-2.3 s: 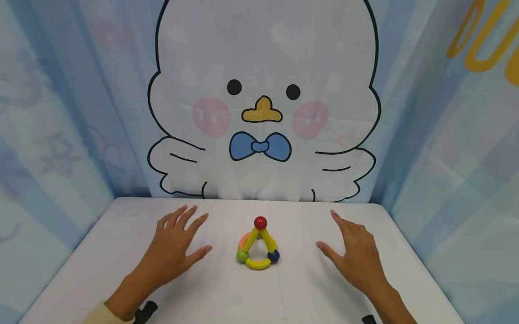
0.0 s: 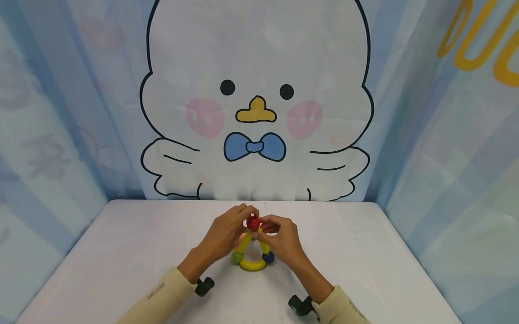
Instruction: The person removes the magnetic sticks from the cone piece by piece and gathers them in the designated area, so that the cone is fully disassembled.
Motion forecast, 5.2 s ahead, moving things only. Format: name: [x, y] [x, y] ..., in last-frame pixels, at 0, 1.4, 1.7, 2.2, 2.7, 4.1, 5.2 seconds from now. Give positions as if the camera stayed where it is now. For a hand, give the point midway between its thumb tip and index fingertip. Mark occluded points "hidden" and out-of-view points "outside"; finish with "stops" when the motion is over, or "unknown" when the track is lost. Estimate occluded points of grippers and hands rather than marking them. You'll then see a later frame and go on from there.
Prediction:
red magnetic ball: [253, 223] [214, 232] [196, 237] [175, 241] [171, 245] stops
left hand: [256, 224] [217, 233] [199, 237] [179, 243] [175, 246] [225, 238] [250, 230]

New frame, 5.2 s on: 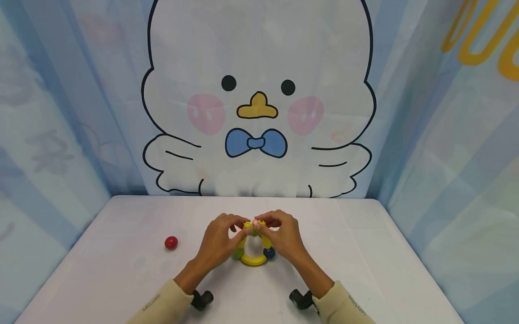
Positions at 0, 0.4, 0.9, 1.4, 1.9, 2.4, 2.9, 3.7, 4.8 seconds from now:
straight yellow magnetic stick: [244, 237] [238, 237] [230, 239] [221, 245] [220, 253] stops
straight pink magnetic stick: [255, 224] [255, 224] [256, 224] [255, 224] [256, 224] [256, 224] [256, 225] [253, 228] [255, 245]
left hand: [251, 226] [243, 226] [227, 231] [212, 242] [208, 254] [223, 242] [254, 223] [256, 226] [257, 253]

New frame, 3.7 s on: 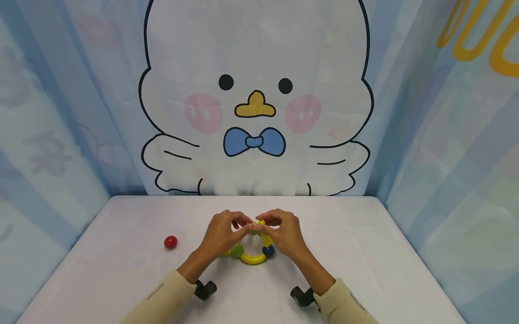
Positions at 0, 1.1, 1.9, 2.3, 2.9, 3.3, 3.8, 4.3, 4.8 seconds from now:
straight yellow magnetic stick: [265, 236] [266, 236] [271, 236] [279, 236] [289, 246] [289, 251] stops
straight pink magnetic stick: [251, 227] [254, 243] stops
left hand: [255, 225] [256, 252] [256, 252] [256, 252] [256, 251] [256, 251] [245, 248] [226, 252] [227, 257]
right hand: [257, 221] [259, 223] [270, 224] [283, 228] [298, 242] [299, 250] [293, 249] [267, 242] [243, 249]

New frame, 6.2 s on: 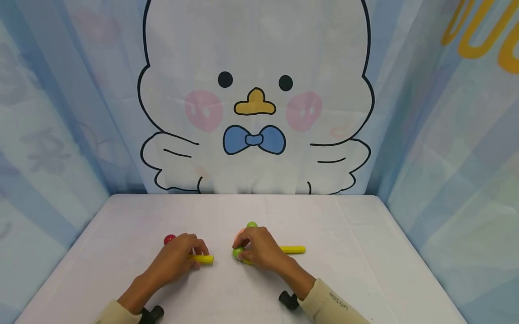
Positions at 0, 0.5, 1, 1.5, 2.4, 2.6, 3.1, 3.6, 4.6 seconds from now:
straight yellow magnetic stick: [200, 259] [182, 260] [163, 261] [161, 263] [156, 266] stops
straight pink magnetic stick: [254, 245] [254, 245] [254, 245] [254, 245] [254, 245] [254, 245] [254, 246] [253, 245] [239, 238]
left hand: [206, 260] [185, 261] [169, 261] [168, 262] [212, 250] [228, 250] [255, 250] [255, 251] [242, 240]
right hand: [238, 252] [238, 252] [238, 252] [238, 252] [250, 228] [254, 224] stops

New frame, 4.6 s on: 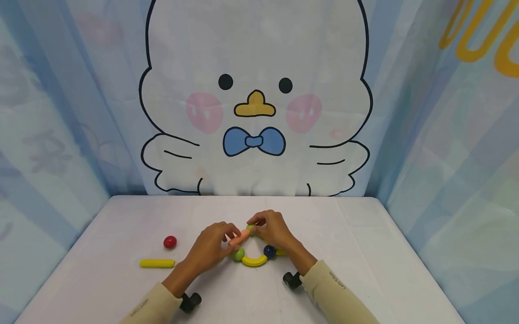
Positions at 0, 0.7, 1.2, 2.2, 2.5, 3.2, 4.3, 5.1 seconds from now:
straight pink magnetic stick: [239, 238] [235, 239] [225, 244] [188, 265] [177, 271] [154, 279] [149, 283] [148, 282]
left hand: [242, 241] [234, 240] [223, 243] [185, 265] [175, 270] [152, 276] [149, 279] [188, 264]

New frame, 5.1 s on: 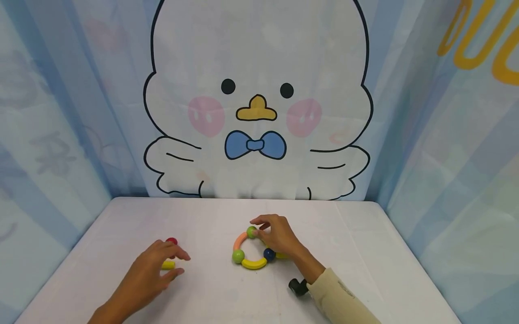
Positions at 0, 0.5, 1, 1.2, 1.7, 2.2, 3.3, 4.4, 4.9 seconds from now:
straight yellow magnetic stick: [283, 256] [283, 256] [283, 256] [282, 256] [286, 256] [285, 260] [317, 256] [329, 258] [329, 258]
left hand: [189, 266] [232, 259] [259, 254] [265, 253] [273, 255] [271, 256] [270, 256] [249, 250] [245, 253]
right hand: [254, 226] [265, 232] [275, 244] [278, 249] [280, 255] [280, 259] [311, 255] [287, 251] [261, 258]

